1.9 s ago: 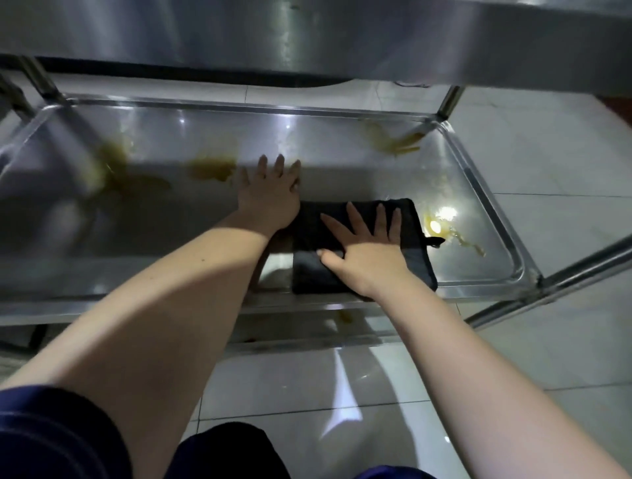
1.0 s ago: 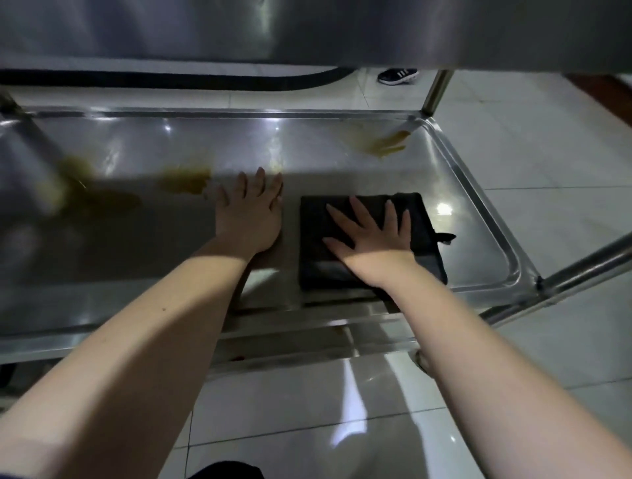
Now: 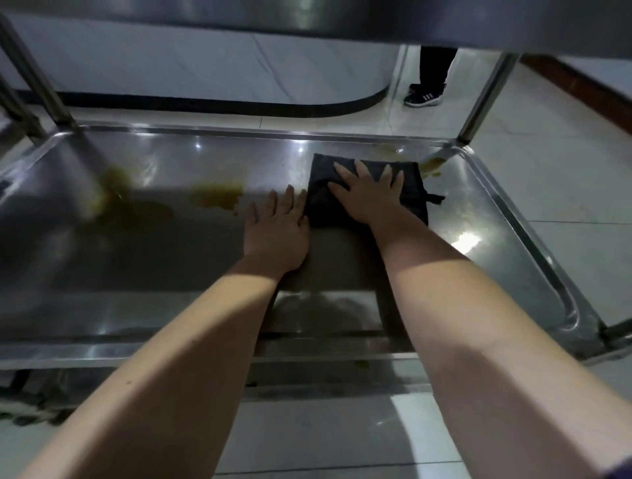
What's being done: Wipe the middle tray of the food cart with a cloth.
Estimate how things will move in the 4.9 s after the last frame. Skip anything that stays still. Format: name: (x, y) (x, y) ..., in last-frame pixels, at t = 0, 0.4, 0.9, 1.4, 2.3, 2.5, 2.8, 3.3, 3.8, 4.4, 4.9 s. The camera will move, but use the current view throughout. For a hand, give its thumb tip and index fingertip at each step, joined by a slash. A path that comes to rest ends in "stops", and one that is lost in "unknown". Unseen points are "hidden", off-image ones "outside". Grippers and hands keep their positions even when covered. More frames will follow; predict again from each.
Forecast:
dark folded cloth: (366, 192) (406, 290) (368, 189) (398, 193) (380, 191) (469, 199) (352, 221) (356, 260) (448, 277) (496, 276) (434, 278)
left hand: (303, 214)/(301, 185) (306, 214)/(303, 186) (308, 211)/(296, 185) (307, 211)/(296, 185) (291, 215)/(283, 185) (293, 216)/(287, 185) (282, 212)/(281, 185) (283, 214)/(284, 186) (284, 214)/(284, 187) (275, 208)/(280, 185) (217, 225)/(221, 196)
right hand: (329, 184)/(337, 164) (366, 296)/(359, 253) (333, 185)/(338, 164) (363, 188)/(368, 168) (349, 188)/(355, 167) (434, 194)/(444, 176) (315, 227)/(319, 196) (315, 269)/(320, 230) (399, 273)/(410, 238) (449, 273)/(456, 240) (390, 278)/(395, 241)

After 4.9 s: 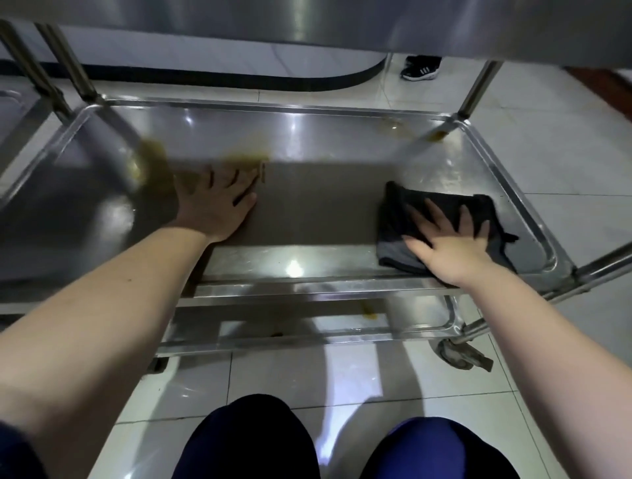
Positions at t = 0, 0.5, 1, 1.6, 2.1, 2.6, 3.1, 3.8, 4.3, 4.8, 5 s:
dark folded cloth: (441, 235) (324, 243) (305, 166) (304, 231) (301, 169) (324, 236) (281, 233) (247, 229) (217, 179) (201, 236) (193, 238)
left hand: (252, 193)/(252, 168) (235, 183)/(238, 162) (233, 184)/(234, 160) (232, 182)/(233, 158) (231, 180)/(229, 156) (218, 186)/(221, 163) (159, 193)/(163, 168) (278, 224)/(276, 192) (258, 180)/(244, 150) (243, 245)/(233, 200) (244, 246)/(230, 200)
right hand: (404, 236)/(408, 206) (274, 253)/(284, 210) (262, 168)/(275, 140) (262, 243)/(264, 198) (261, 174)/(273, 148) (279, 251)/(283, 209) (224, 246)/(239, 203) (308, 175)/(301, 164) (289, 182)/(288, 161) (291, 179)/(289, 159) (284, 183)/(285, 161)

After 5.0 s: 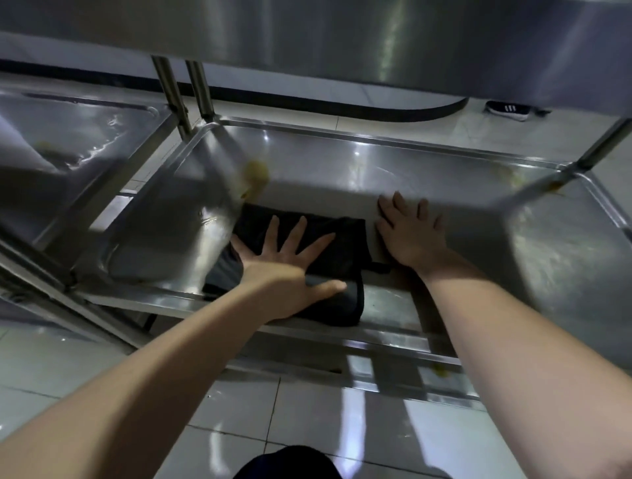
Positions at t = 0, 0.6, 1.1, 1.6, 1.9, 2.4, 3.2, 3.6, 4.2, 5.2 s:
dark folded cloth: (291, 264) (323, 193) (269, 254) (225, 260) (217, 241) (224, 202) (219, 184) (181, 256) (217, 197) (198, 205)
left hand: (342, 281)/(330, 230) (362, 207)/(352, 173) (328, 246)/(316, 206) (283, 262)/(272, 217) (272, 240)/(264, 199) (273, 203)/(263, 172) (265, 186)/(257, 155) (235, 264)/(229, 215) (271, 195)/(257, 166) (250, 207)/(237, 175)
right hand: (380, 218)/(383, 195) (381, 218)/(387, 194) (361, 232)/(366, 203) (327, 221)/(336, 197) (309, 241)/(304, 212) (309, 241)/(308, 207) (308, 243)/(306, 208) (307, 241)/(317, 207) (328, 254)/(341, 215) (326, 254)/(338, 217)

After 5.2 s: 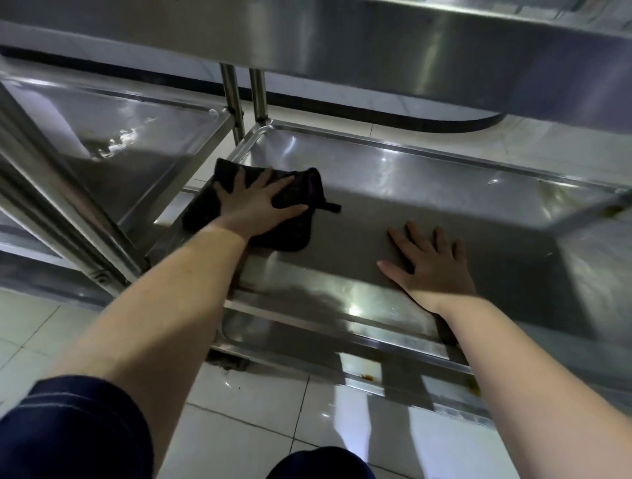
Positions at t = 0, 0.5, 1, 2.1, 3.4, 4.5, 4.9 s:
dark folded cloth: (257, 204) (290, 230) (308, 256) (338, 272) (401, 218) (586, 325) (502, 312)
left hand: (306, 210)/(292, 178) (333, 240)/(321, 201) (362, 272)/(347, 225) (407, 287)/(373, 232) (341, 231)/(335, 204) (347, 238)/(337, 214) (421, 243)/(424, 216)
right hand: (382, 262)/(391, 226) (381, 262)/(393, 227) (391, 265)/(396, 231) (477, 276)/(472, 250) (361, 211)/(374, 186) (523, 303)/(541, 274) (452, 305)/(463, 266)

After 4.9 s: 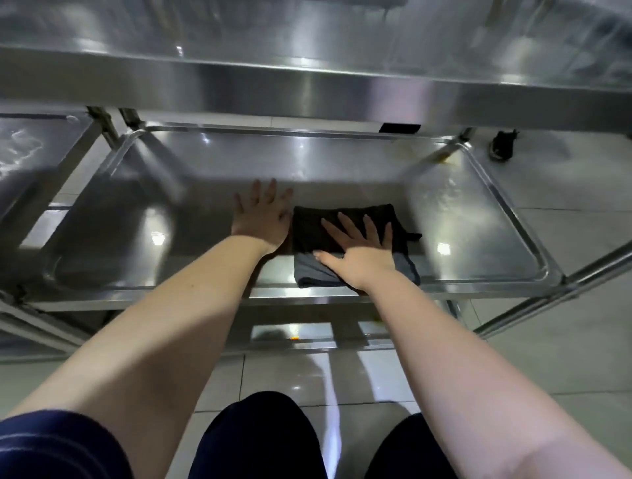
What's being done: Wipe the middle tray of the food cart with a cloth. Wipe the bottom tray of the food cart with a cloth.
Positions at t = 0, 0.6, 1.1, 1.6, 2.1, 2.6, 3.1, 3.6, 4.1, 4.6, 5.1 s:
dark folded cloth: (354, 247) (402, 251) (479, 228) (448, 202) (393, 256) (385, 255) (462, 253) (482, 375) (419, 387) (397, 334) (406, 334)
left hand: (288, 208)/(289, 185) (328, 220)/(328, 199) (329, 224)/(329, 201) (330, 224)/(319, 199) (322, 221)/(320, 204) (369, 221)/(363, 204) (425, 225)/(439, 209) (445, 351)/(455, 342) (398, 366)/(401, 360) (372, 311)/(371, 299) (342, 296)/(336, 277)
right hand: (316, 251)/(324, 219) (359, 257)/(366, 225) (443, 220)/(454, 200) (418, 199)/(427, 179) (359, 254)/(366, 225) (397, 228)/(401, 212) (507, 230)/(492, 220) (515, 362)/(507, 355) (445, 373)/(438, 372) (405, 323)/(407, 303) (386, 339)/(384, 314)

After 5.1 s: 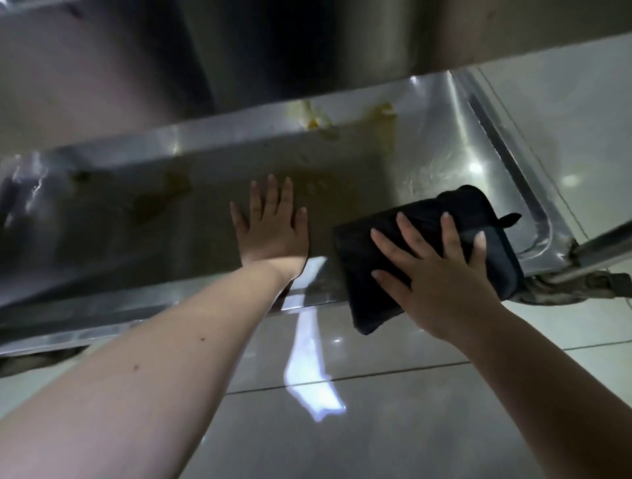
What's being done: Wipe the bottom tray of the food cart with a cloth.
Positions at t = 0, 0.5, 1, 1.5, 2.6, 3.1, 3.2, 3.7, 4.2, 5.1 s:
dark folded cloth: (425, 257) (385, 159) (401, 234) (380, 146) (352, 176) (448, 186) (388, 216) (487, 207) (314, 235) (272, 171)
left hand: (298, 207)/(284, 175) (296, 209)/(285, 178) (295, 210)/(282, 178) (293, 207)/(277, 176) (277, 221)/(270, 187) (285, 217)/(276, 184) (284, 218)/(277, 184) (284, 217)/(277, 184) (267, 201)/(259, 169) (305, 170)/(290, 140)
right hand: (380, 272)/(376, 225) (337, 158)/(344, 130) (352, 243)/(351, 203) (338, 151)/(341, 122) (307, 184)/(312, 151) (395, 189)/(407, 154) (338, 223)/(346, 182) (429, 209)/(440, 174) (348, 194)/(354, 163) (348, 227)/(346, 190)

